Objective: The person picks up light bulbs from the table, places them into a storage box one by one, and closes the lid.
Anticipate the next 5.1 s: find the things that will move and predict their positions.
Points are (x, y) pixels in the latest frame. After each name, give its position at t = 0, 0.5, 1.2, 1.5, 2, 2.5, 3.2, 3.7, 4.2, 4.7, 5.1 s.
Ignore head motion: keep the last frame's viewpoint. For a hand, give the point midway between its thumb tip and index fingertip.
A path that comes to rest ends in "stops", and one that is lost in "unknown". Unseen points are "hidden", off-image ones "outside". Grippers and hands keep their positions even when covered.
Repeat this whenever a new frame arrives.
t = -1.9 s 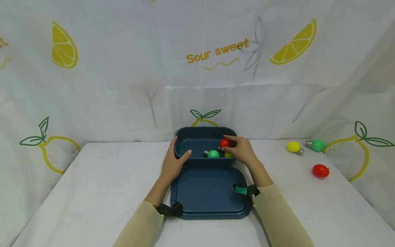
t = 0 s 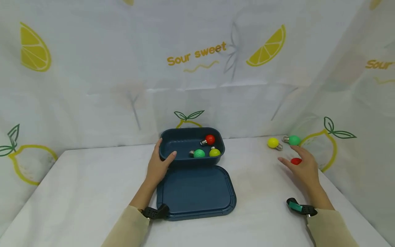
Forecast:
red light bulb: (296, 161) (297, 162) (276, 162) (265, 163) (245, 159) (232, 156) (233, 154) (236, 149) (231, 132) (217, 123) (216, 130)
right hand: (292, 152) (296, 155) (276, 159) (265, 161) (244, 157) (232, 154) (234, 153) (239, 147) (237, 128) (220, 120) (218, 127)

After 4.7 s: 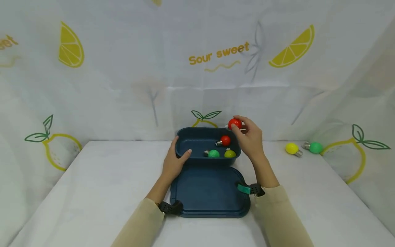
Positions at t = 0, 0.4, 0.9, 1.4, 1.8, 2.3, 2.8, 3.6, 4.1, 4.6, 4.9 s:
red light bulb: (235, 124) (234, 131) (231, 135) (229, 138) (228, 140) (226, 142) (226, 143) stops
right hand: (238, 121) (235, 128) (233, 134) (232, 137) (231, 138) (230, 142) (231, 143) (237, 133) (259, 130) (281, 136) (292, 143)

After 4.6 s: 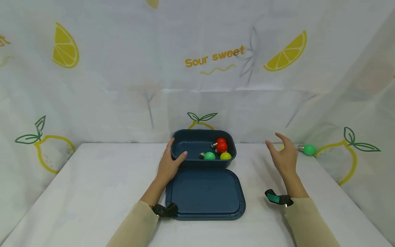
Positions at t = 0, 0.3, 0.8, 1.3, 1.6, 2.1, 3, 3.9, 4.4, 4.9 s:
yellow light bulb: (283, 148) (283, 148) (283, 148) (285, 152) (282, 154) (274, 154) (266, 140) (253, 140) (244, 141) (232, 134)
right hand: (276, 138) (287, 145) (290, 149) (289, 151) (285, 152) (276, 152) (269, 135) (253, 138) (245, 141) (235, 135)

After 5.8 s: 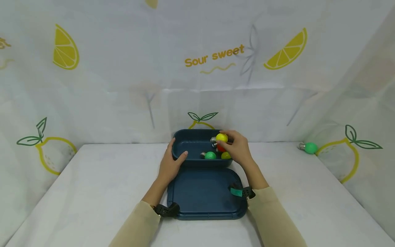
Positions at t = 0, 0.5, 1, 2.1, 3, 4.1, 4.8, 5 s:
yellow light bulb: (221, 139) (215, 142) (213, 145) (211, 149) stops
right hand: (224, 137) (218, 141) (215, 145) (215, 149) (215, 148) (284, 141) (315, 146) (314, 145)

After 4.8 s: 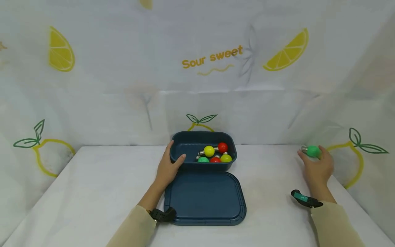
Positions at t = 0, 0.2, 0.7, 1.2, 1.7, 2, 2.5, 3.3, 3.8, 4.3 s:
green light bulb: (312, 152) (312, 151) (310, 151) (301, 154) (292, 157) (288, 160) (278, 160) (249, 149) (223, 142) (215, 139)
right hand: (317, 149) (317, 148) (314, 148) (305, 150) (296, 154) (291, 156) (280, 157) (250, 147) (226, 141) (218, 138)

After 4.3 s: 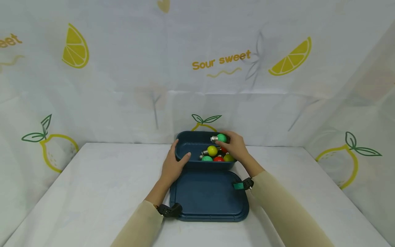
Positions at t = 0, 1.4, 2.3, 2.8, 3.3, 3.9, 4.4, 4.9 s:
green light bulb: (220, 139) (209, 145) (210, 147) stops
dark blue box lid: (209, 196) (209, 196) (209, 196) (209, 196) (209, 196) (209, 195) (210, 195) (210, 186)
right hand: (222, 138) (211, 145) (214, 143) (233, 142) (247, 164) (244, 194) (244, 199) (250, 184)

